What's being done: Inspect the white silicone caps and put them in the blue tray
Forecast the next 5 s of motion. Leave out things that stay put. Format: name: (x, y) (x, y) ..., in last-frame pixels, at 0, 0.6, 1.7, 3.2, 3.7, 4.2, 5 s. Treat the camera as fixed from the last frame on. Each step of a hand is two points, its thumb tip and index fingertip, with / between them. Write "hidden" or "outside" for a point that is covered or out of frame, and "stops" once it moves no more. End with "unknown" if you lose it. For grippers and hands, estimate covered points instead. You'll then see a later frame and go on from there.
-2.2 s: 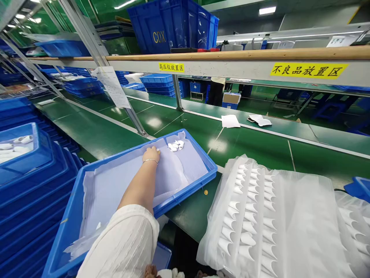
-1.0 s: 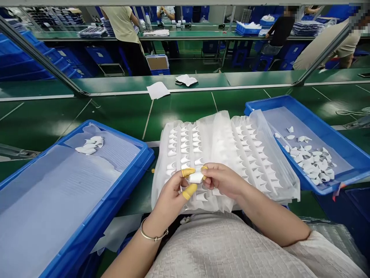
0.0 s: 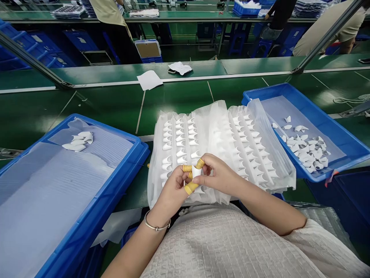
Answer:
white silicone cap: hidden hidden hidden hidden hidden (173, 187) (189, 171)
left hand: (200, 181)/(196, 171) (196, 178)/(192, 170) (200, 181)/(194, 172) (192, 185)/(188, 169) (189, 193)/(179, 176) (162, 167)/(175, 154) (193, 179)/(189, 173)
right hand: (193, 179)/(201, 172) (198, 167)/(198, 171) (200, 158)/(204, 171) unknown

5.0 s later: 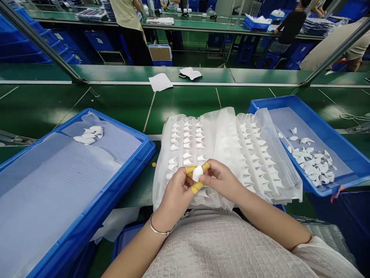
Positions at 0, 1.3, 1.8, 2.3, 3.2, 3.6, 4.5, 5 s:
white silicone cap: (198, 173) (195, 182) (197, 174) (204, 177) (203, 174) (205, 177) (202, 175) (203, 182)
left hand: (201, 181)/(196, 174) (199, 190)/(191, 188) (191, 175)/(197, 177) (206, 188)/(198, 183) (207, 183)/(200, 172) (208, 186)/(199, 181) (207, 181)/(202, 173) (206, 189)/(201, 180)

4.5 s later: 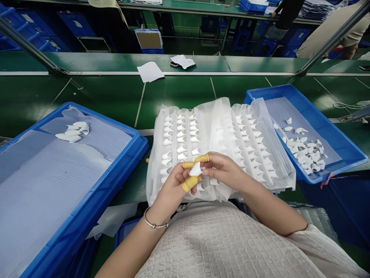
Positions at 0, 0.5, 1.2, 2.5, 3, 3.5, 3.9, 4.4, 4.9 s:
white silicone cap: (195, 170) (197, 177) (197, 171) (209, 198) (226, 206) (216, 200) (206, 184) (192, 187) (203, 201)
left hand: (201, 176)/(196, 168) (201, 184)/(195, 175) (202, 181)/(195, 165) (214, 208)/(202, 190) (221, 211)/(218, 206) (216, 205)/(214, 199) (205, 190)/(206, 185) (197, 199)/(191, 186) (203, 210)/(202, 199)
right hand: (202, 171)/(196, 164) (193, 171)/(197, 175) (200, 168)/(196, 168) (214, 206)/(208, 191) (225, 192)/(223, 201) (222, 198)/(222, 203) (211, 180)/(213, 187) (198, 191)/(198, 188) (202, 183)/(205, 193)

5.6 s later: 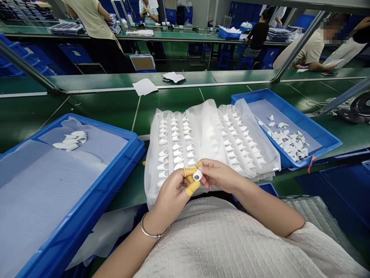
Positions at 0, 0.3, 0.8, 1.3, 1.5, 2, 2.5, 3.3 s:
white silicone cap: (197, 175) (218, 140) (192, 169) (196, 172) (196, 173) (197, 175) (199, 176) (204, 179)
left hand: (196, 181)/(196, 175) (189, 178)/(188, 166) (195, 172)/(196, 167) (196, 175)/(194, 177) (195, 175)/(189, 182) (198, 176)/(188, 184) (198, 180)/(197, 180) (193, 184)/(196, 181)
right hand: (196, 166)/(201, 174) (219, 142)/(220, 148) (195, 167)/(197, 174) (198, 169)/(201, 170) (197, 171)/(200, 171) (198, 170)/(200, 172) (201, 164)/(203, 169) (202, 169)/(207, 173)

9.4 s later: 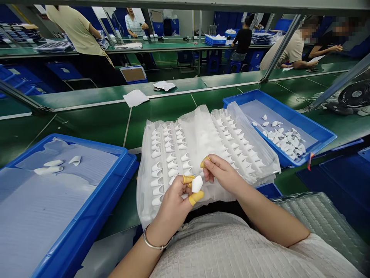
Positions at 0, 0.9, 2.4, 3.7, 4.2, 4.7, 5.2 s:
white silicone cap: (197, 184) (192, 178) (190, 177) (197, 183) (197, 185) (194, 177) (197, 178)
left hand: (199, 192)/(192, 184) (193, 185)/(189, 183) (194, 183)/(187, 182) (194, 191)/(192, 190) (196, 191)/(195, 186) (195, 184)/(191, 179) (195, 188)/(193, 186)
right hand: (203, 160)/(205, 171) (195, 180)/(190, 170) (193, 179)/(196, 174) (189, 183)/(204, 182) (198, 175)/(206, 181) (200, 181)/(195, 171) (193, 178)/(199, 184)

